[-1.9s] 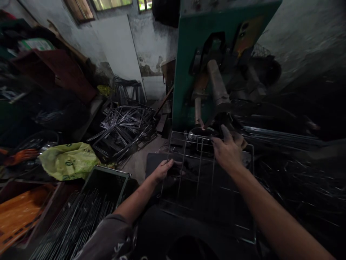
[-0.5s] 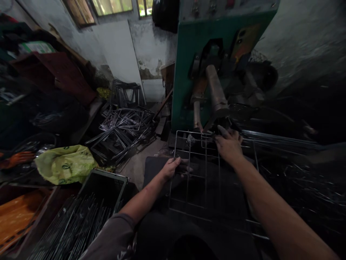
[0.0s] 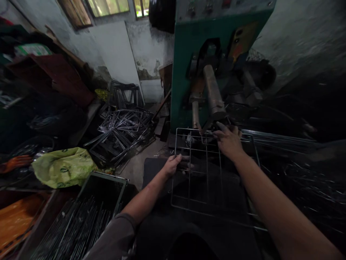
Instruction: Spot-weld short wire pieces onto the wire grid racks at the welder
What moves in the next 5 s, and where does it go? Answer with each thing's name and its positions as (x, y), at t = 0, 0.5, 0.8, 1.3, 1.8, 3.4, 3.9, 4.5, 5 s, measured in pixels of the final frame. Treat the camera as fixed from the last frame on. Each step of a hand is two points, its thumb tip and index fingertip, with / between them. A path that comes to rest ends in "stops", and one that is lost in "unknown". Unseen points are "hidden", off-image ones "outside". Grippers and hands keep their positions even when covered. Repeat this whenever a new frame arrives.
wire grid rack with outer frame: (214, 173) (209, 172) (200, 171) (197, 168) (198, 168) (202, 174) (198, 173) stops
short wire piece: hidden hidden hidden hidden hidden hidden hidden (256, 179) (200, 174)
left hand: (181, 154)/(189, 158) (176, 157)/(183, 160) (166, 160)/(173, 162) (163, 159)/(171, 161) (165, 158)/(172, 160) (163, 164)/(169, 169) stops
right hand: (215, 135)/(213, 135) (228, 140)/(230, 131) (235, 152)/(232, 149) (230, 149)/(227, 145) (232, 149)/(228, 145) unknown

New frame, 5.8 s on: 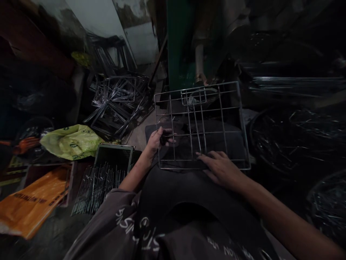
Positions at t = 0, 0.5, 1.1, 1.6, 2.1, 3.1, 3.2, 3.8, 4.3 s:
wire grid rack with outer frame: (200, 127) (199, 130) (205, 124) (204, 125) (201, 117) (210, 112) (210, 112) (213, 110) (203, 92)
short wire piece: (200, 130) (199, 132) (205, 126) (204, 125) (201, 117) (209, 112) (209, 112) (211, 111) (205, 95)
left hand: (162, 126)/(172, 130) (163, 128)/(171, 132) (166, 120)/(175, 125) (165, 120)/(173, 124) (161, 115)/(170, 119) (172, 107)/(180, 112) (172, 107)/(180, 112) (173, 107)/(182, 113) (164, 96)/(174, 98)
right hand: (206, 167)/(197, 158) (206, 168)/(196, 160) (210, 162)/(199, 154) (209, 162)/(197, 155) (208, 154)/(196, 146) (215, 148)/(203, 140) (215, 148)/(203, 140) (216, 148)/(204, 140) (223, 122)/(219, 117)

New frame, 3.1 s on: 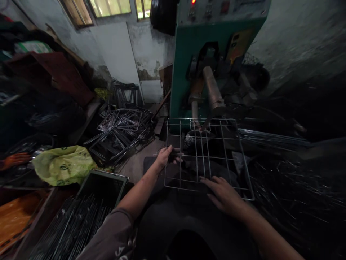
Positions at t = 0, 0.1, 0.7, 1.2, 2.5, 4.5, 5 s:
wire grid rack with outer frame: (205, 155) (205, 155) (208, 154) (199, 137) (181, 115) hidden (202, 160)
short wire piece: (205, 155) (205, 155) (206, 153) (200, 140) hidden hidden hidden
left hand: (173, 145)/(179, 150) (173, 145)/(179, 150) (173, 145)/(181, 151) (167, 135)/(174, 138) (162, 116)/(169, 116) unknown
right hand: (212, 192)/(200, 181) (212, 193)/(200, 181) (214, 193)/(201, 181) (217, 166)/(214, 161) (203, 130)/(204, 127) outside unknown

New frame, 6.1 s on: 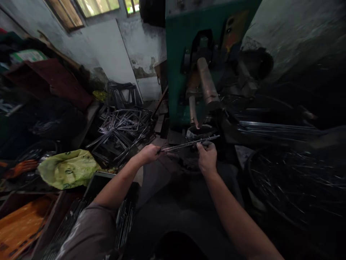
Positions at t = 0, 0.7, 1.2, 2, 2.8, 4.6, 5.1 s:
wire grid rack with outer frame: (188, 144) (186, 140) (186, 137) (188, 137) (188, 138) (194, 139) (213, 138)
left hand: (164, 153)/(158, 156) (165, 149)/(159, 154) (167, 146)/(161, 151) (172, 144)/(166, 149) (170, 146)/(166, 148) (170, 148)/(166, 152) (189, 147)/(184, 151)
right hand: (198, 143)/(203, 144) (198, 137)/(203, 138) (197, 132)/(202, 133) unknown

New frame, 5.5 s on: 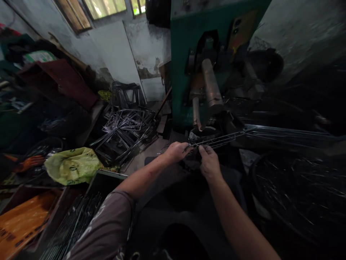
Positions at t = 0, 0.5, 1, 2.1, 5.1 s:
wire grid rack with outer frame: (215, 139) (215, 133) (212, 131) (213, 132) hidden
left hand: (191, 149)/(187, 152) (191, 143)/(187, 147) (192, 138)/(188, 143) (199, 134)/(195, 139) (123, 201)/(135, 201)
right hand: (199, 146)/(199, 147) (198, 141)/(197, 143) (197, 135)/(197, 137) (196, 150)/(197, 149) (157, 206)/(153, 180)

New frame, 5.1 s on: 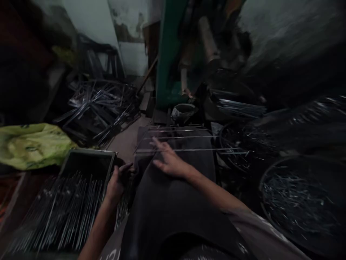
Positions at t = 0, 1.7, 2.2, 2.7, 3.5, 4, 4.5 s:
bare wire grid: (176, 141) hidden hidden hidden (180, 144) (184, 145) (178, 145)
rectangular wire frame: hidden hidden hidden (268, 103) (236, 115) (202, 146) (179, 146)
right hand: (156, 161)/(152, 140) (222, 100)/(224, 101) (229, 102)/(226, 100) (249, 112)/(247, 112) (227, 131)/(224, 125) (232, 141)/(227, 144) unknown

